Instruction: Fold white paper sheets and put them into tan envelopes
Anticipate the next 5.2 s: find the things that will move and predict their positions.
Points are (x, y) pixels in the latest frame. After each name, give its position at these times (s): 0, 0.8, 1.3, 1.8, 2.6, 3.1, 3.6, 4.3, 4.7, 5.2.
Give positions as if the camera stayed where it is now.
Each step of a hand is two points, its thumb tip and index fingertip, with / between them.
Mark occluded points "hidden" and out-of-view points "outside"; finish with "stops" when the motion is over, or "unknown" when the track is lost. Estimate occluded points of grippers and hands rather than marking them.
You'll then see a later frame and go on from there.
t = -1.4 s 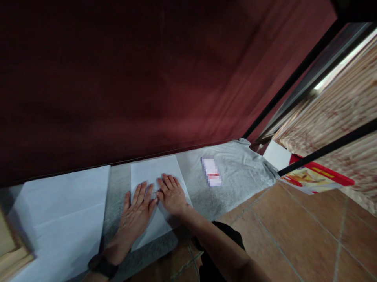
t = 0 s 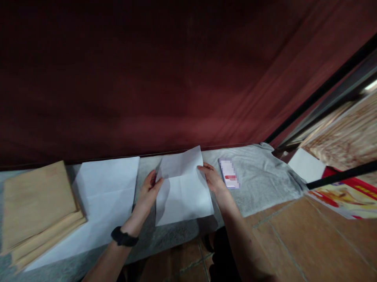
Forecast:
white paper sheet: (183, 186) (170, 186) (172, 197) (172, 196) (171, 203) (170, 203) (172, 201) (172, 203) (173, 203) (174, 200)
left hand: (161, 178)/(157, 172) (146, 174)/(156, 173) (154, 184)/(154, 176) (152, 182)/(152, 173) (152, 186)/(151, 174) (151, 186)/(149, 175) (175, 182)/(172, 171) (172, 180)/(170, 169) (164, 184)/(160, 175) (171, 196)/(170, 181)
right hand: (198, 169)/(198, 167) (148, 189)/(146, 175) (192, 171)/(192, 165) (170, 191)/(171, 179) (168, 183)/(169, 171) (166, 182)/(168, 172) (171, 182)/(169, 171) (180, 179)/(181, 169) (192, 175)/(194, 167) (191, 174)/(189, 172)

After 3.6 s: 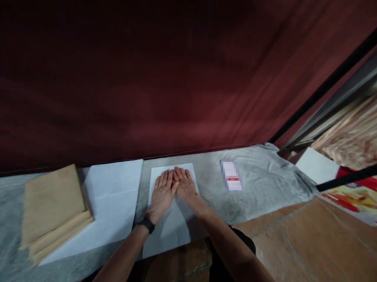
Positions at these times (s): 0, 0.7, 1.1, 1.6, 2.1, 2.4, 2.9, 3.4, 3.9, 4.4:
white paper sheet: (174, 202) (174, 204) (175, 204) (176, 201) (172, 194) stops
left hand: (176, 184)/(173, 173) (174, 181)/(172, 171) (166, 186)/(163, 176) (173, 197)/(171, 182) (174, 200)/(171, 186) (176, 203)/(172, 188) (168, 209)/(166, 192) (164, 213)/(155, 197) (171, 205)/(170, 188) (165, 184)/(165, 171)
right hand: (173, 183)/(171, 172) (181, 180)/(182, 171) (194, 176)/(195, 169) (193, 175)/(191, 173) (191, 171)/(188, 169) (182, 175)/(183, 166) (175, 205)/(177, 189) (188, 204)/(191, 188) (175, 201)/(174, 186) (169, 181)/(170, 171)

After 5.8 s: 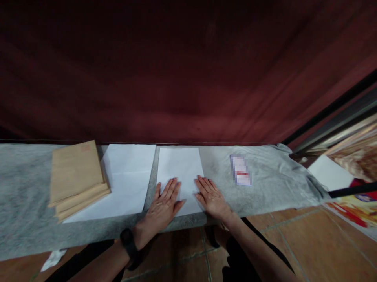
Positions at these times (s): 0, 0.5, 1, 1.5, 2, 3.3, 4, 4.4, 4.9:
left hand: (181, 202)/(181, 185) (171, 218)/(183, 200) (171, 200)/(173, 202) (168, 204)/(170, 202) (168, 183)/(166, 187) (163, 179)/(162, 184) (164, 178)/(163, 180) (170, 176)/(168, 170) (189, 176)/(185, 164)
right hand: (198, 195)/(196, 181) (215, 199)/(199, 186) (207, 198)/(199, 191) (210, 198)/(211, 201) (207, 179)/(206, 185) (204, 173)/(206, 175) (191, 176)/(193, 165) (183, 183)/(185, 171) (190, 182)/(186, 171)

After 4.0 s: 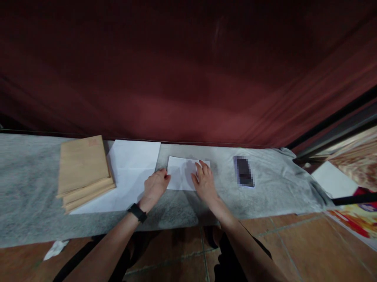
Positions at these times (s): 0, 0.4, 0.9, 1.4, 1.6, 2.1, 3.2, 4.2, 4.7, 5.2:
white paper sheet: (188, 174) (190, 174) (188, 174) (189, 175) (190, 175) (188, 174) (189, 174) (188, 174) (190, 155) (191, 168)
left hand: (168, 176)/(166, 177) (174, 174)/(172, 168) (192, 175)/(188, 163) (182, 173)/(177, 162) (181, 172)/(176, 162) (186, 174)/(186, 163) (185, 179)/(183, 166) (173, 174)/(167, 163) (173, 159)/(180, 161) (179, 175)/(178, 164)
right hand: (195, 175)/(197, 165) (187, 182)/(189, 170) (193, 182)/(190, 170) (203, 179)/(206, 168) (206, 176)/(209, 167) (188, 174)/(191, 164) (194, 182)/(196, 169) (199, 183)/(204, 171) (205, 170)/(201, 160) (214, 168)/(213, 164)

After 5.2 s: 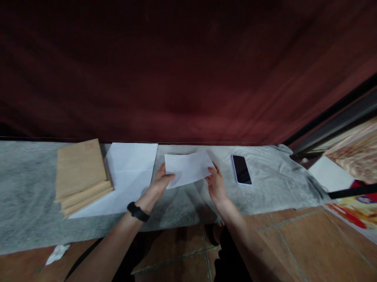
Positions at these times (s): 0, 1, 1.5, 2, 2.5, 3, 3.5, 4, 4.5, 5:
white paper sheet: (188, 168) (184, 174) stops
left hand: (176, 176)/(175, 164) (184, 177)/(183, 165) (183, 177)/(180, 165) (179, 176)/(175, 165) (179, 175)/(178, 165) (185, 174)/(181, 163) (179, 177)/(177, 165) (183, 184)/(185, 172) stops
right hand: (210, 168)/(210, 163) (186, 179)/(186, 168) (192, 176)/(193, 166) (198, 172)/(200, 161) (186, 174)/(185, 164) (188, 174)/(187, 164) (198, 174)/(199, 163) (194, 179)/(192, 167) stops

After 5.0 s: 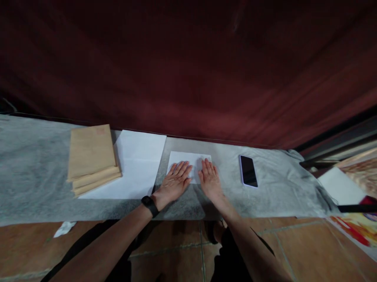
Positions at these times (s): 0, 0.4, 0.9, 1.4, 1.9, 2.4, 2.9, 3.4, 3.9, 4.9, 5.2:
left hand: (190, 179)/(192, 167) (186, 175)/(188, 164) (183, 168)/(181, 157) (191, 174)/(192, 163) (191, 174)/(192, 164) (191, 175)/(192, 164) (195, 179)/(194, 166) (194, 180)/(195, 167) (193, 179)/(193, 167) (197, 177)/(196, 164) (188, 169)/(189, 158)
right hand: (200, 173)/(202, 162) (196, 174)/(198, 163) (200, 174)/(205, 162) (200, 174)/(206, 162) (209, 171)/(212, 163) (209, 172)/(208, 174) (209, 174)/(207, 176) (209, 174)/(208, 176) (209, 174)/(209, 176) (202, 165)/(203, 156) (195, 169)/(197, 158)

